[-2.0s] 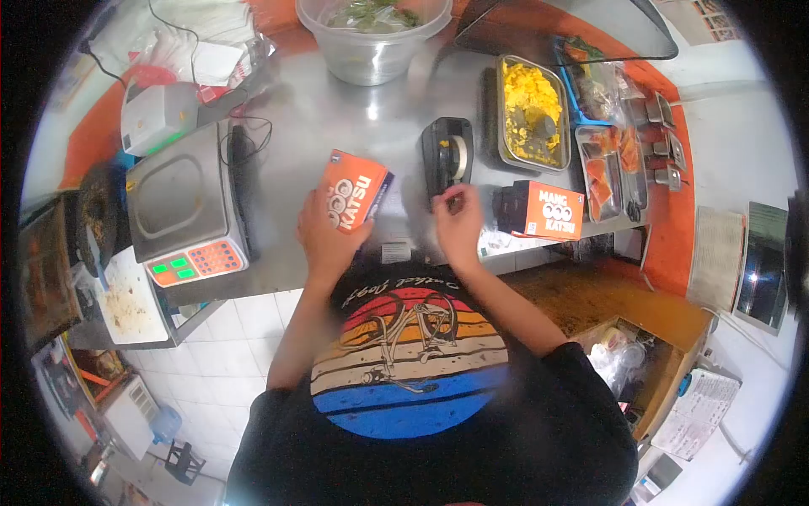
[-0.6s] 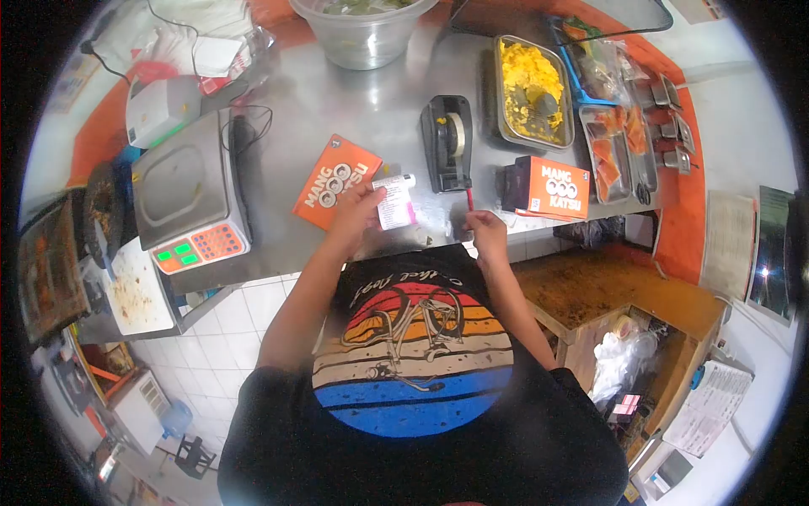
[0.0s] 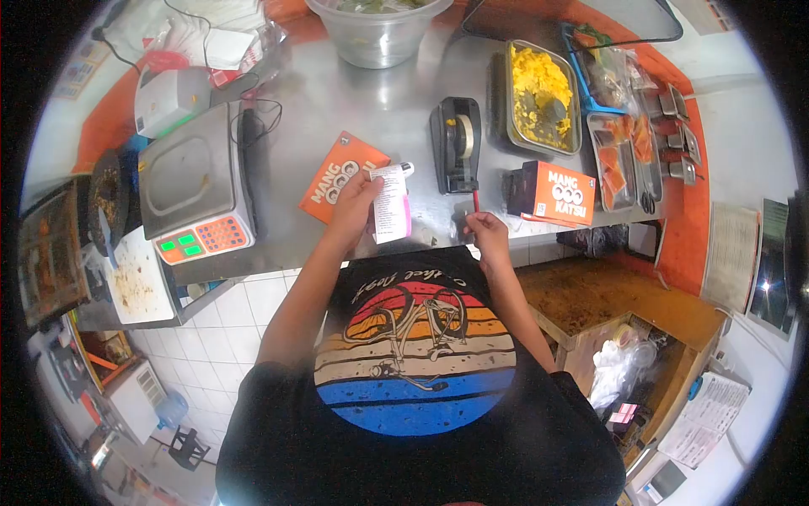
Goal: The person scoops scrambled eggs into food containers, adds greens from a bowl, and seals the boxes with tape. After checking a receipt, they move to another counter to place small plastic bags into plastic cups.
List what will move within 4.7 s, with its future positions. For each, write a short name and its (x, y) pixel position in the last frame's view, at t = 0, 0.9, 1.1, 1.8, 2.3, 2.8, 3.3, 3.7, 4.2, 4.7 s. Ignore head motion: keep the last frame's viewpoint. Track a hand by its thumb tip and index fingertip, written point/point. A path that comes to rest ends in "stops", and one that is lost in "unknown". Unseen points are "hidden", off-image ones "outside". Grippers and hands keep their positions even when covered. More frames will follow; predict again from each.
white paper receipt: (391, 202) (385, 194) (386, 193) (380, 189) (383, 192) (381, 194) (357, 187) (337, 196) (331, 194) (345, 177)
left hand: (379, 181)/(388, 177) (373, 170)/(381, 169) (372, 170)/(380, 168) (366, 165)/(373, 159) (363, 155)/(365, 139) (365, 155)/(363, 124) (353, 160)/(355, 125) (331, 193)/(335, 166) (317, 208)/(330, 183) (358, 188)/(342, 165)
right hand: (468, 216)/(468, 216) (462, 209)/(457, 207) (432, 216)/(428, 216) (395, 243)/(391, 240) (397, 252)/(393, 249) (397, 257)/(394, 256) (379, 255)/(377, 255) (378, 233)/(375, 232) (351, 170)/(349, 153) (381, 159)/(393, 148)

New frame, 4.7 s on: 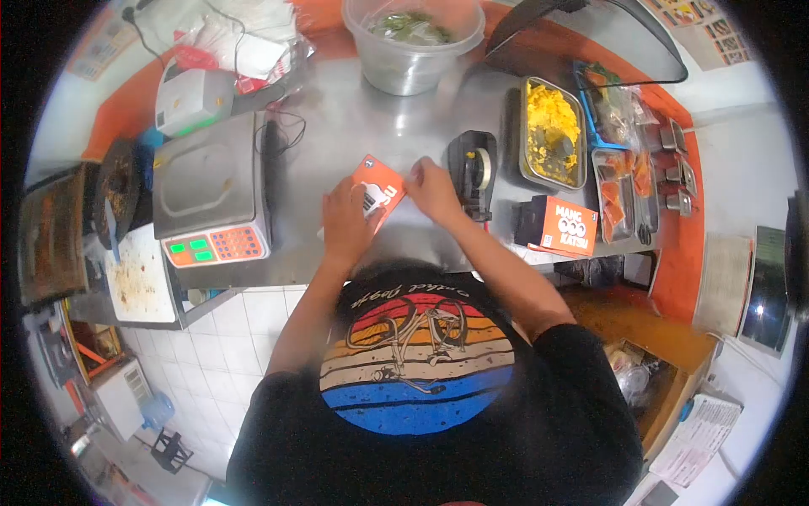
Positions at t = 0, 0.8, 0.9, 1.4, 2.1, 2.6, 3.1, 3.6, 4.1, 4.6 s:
orange Mang Katsu food box: (373, 194) (631, 228) (652, 243) (606, 242) (583, 251) (607, 349) (602, 447) (596, 443) (598, 477) hidden
orange Mang Katsu food box: (561, 226) (561, 226) (561, 226) (540, 246) (524, 252) (546, 295) (563, 375) (568, 418) hidden hidden
white paper receipt: (370, 200) (602, 222) (636, 241) (594, 233) (569, 248) (598, 352) (602, 447) (597, 447) (597, 478) hidden
left hand: (380, 212)/(367, 188) (557, 245)/(591, 197) (588, 258)/(619, 216) (593, 226)/(577, 212) (579, 225)/(563, 233) (600, 307)/(585, 315) (606, 428)/(595, 426) (601, 433)/(598, 425) (566, 493)/(566, 492) outside
right hand: (403, 185)/(415, 175) (588, 268)/(590, 268) (585, 271)/(585, 270) (610, 266)/(582, 253) (592, 255)/(566, 233) (613, 355)/(607, 325) (589, 454)/(599, 430) (561, 446)/(555, 431) outside outside

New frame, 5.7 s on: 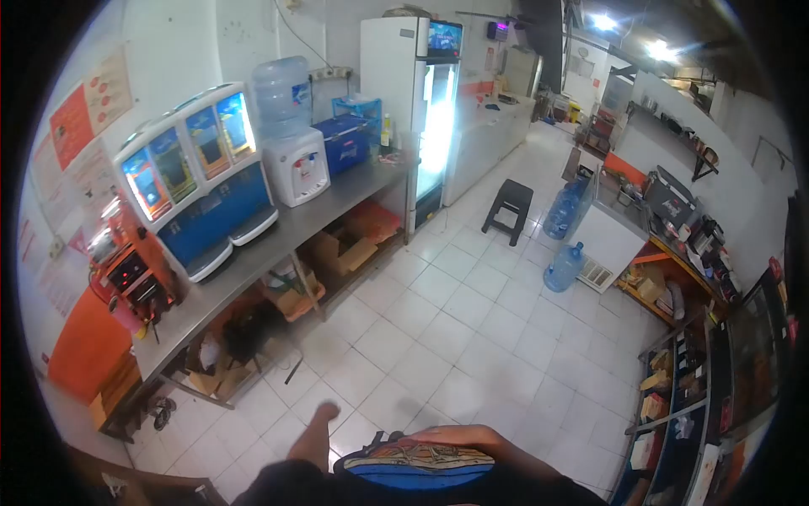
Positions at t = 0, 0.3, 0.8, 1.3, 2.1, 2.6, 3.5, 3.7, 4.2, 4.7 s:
clear plastic cup: hidden hidden hidden hidden hidden hidden hidden hidden (353, 96) (370, 89)
nested clear plastic cups: hidden hidden hidden hidden hidden hidden hidden hidden (349, 94) (365, 88)
left hand: (342, 408)/(337, 407) (377, 300)/(375, 297) (369, 301)/(366, 303) (364, 99)/(361, 100) (355, 99)/(353, 101) (357, 97)/(355, 98) (357, 96)/(353, 96) (357, 97)/(354, 97) (346, 95)/(343, 94) (366, 90)/(365, 89)
right hand: (416, 439)/(406, 447) (454, 314)/(434, 320) (433, 187)/(417, 198) (411, 136)/(402, 140) (381, 95)/(377, 96) (358, 97)/(357, 92) (356, 96)/(357, 92) (355, 96)/(356, 91) (357, 102)/(354, 94) (373, 94)/(367, 87)

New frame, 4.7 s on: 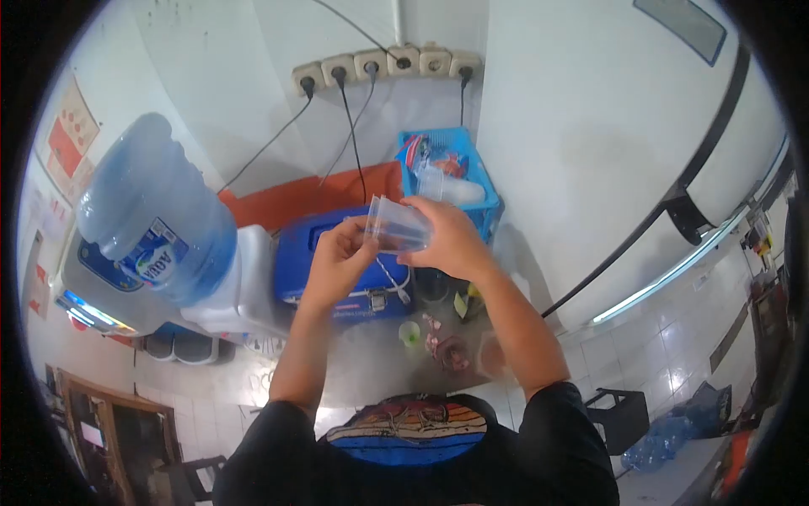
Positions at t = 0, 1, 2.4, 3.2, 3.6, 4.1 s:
clear plastic cup: (404, 226) (415, 322) (412, 373) (422, 357) (368, 343) (365, 345)
clear plastic cup: hidden hidden hidden (339, 330) (316, 350) (316, 350)
nested clear plastic cups: (386, 221) (369, 371) (368, 406) (305, 387) (310, 381) (334, 378)
left hand: (375, 243)/(384, 226) (393, 341)/(396, 341) (398, 368)/(398, 367) (313, 339)/(312, 343) (303, 360)/(301, 356) (315, 366)/(311, 363)
right hand: (404, 260)/(408, 206) (418, 357)/(420, 296) (415, 392)/(404, 358) (416, 364)/(421, 333) (366, 361)/(372, 352) (367, 375)/(366, 351)

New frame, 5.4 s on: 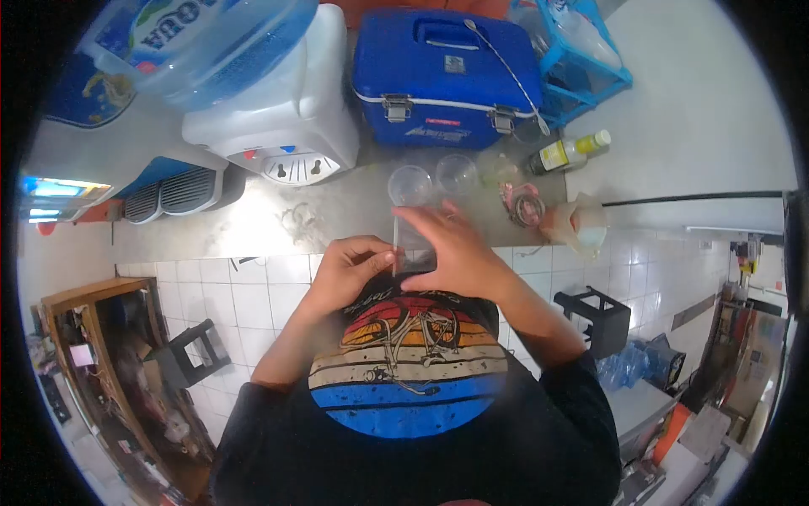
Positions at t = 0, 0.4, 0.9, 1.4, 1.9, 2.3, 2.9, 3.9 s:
nested clear plastic cups: (416, 244) (415, 267) (415, 265) (417, 264) (418, 264) (421, 269) (419, 267) (401, 254)
left hand: (391, 257)/(397, 258) (390, 278)/(399, 274) (387, 280)/(393, 276) (388, 278)/(394, 272) (388, 272)/(395, 267) (389, 271)/(394, 269) (393, 281)/(396, 279) (399, 284)/(390, 272)
right hand: (408, 266)/(404, 207) (410, 297)/(402, 229) (409, 296)/(404, 230) (410, 296)/(405, 229) (410, 298)/(404, 232) (398, 275)/(408, 239) (402, 273)/(407, 238) (389, 264)/(405, 248)

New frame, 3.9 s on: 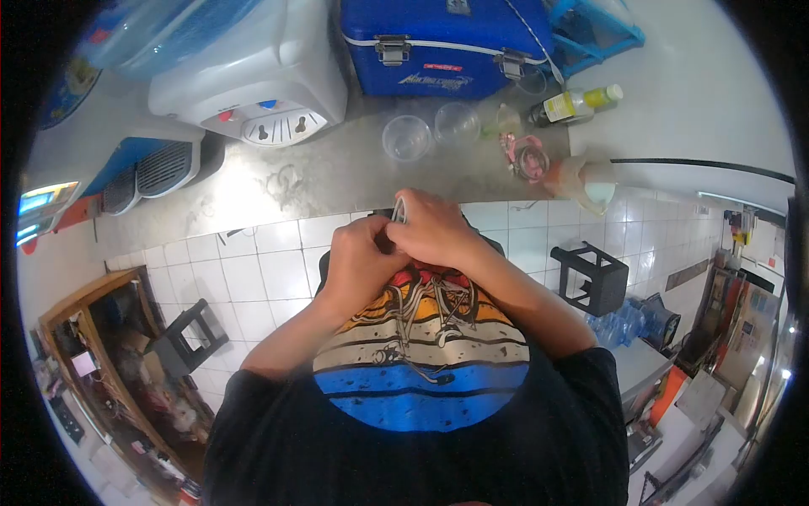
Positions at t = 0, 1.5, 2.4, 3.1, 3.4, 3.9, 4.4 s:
nested clear plastic cups: (404, 213) (403, 208) (405, 212) (423, 221) (422, 220) (401, 205) (399, 208)
left hand: (405, 247)/(394, 234) (402, 237)/(394, 231) (404, 241)/(396, 234) (393, 230)/(395, 224) (394, 229)/(396, 223) (400, 233)/(397, 227) (406, 230)/(394, 221)
right hand: (391, 224)/(407, 205) (389, 224)/(405, 192) (397, 227)/(402, 202) (404, 205)/(394, 184) (402, 221)/(391, 192) (393, 216)/(397, 195) (396, 215)/(399, 194)

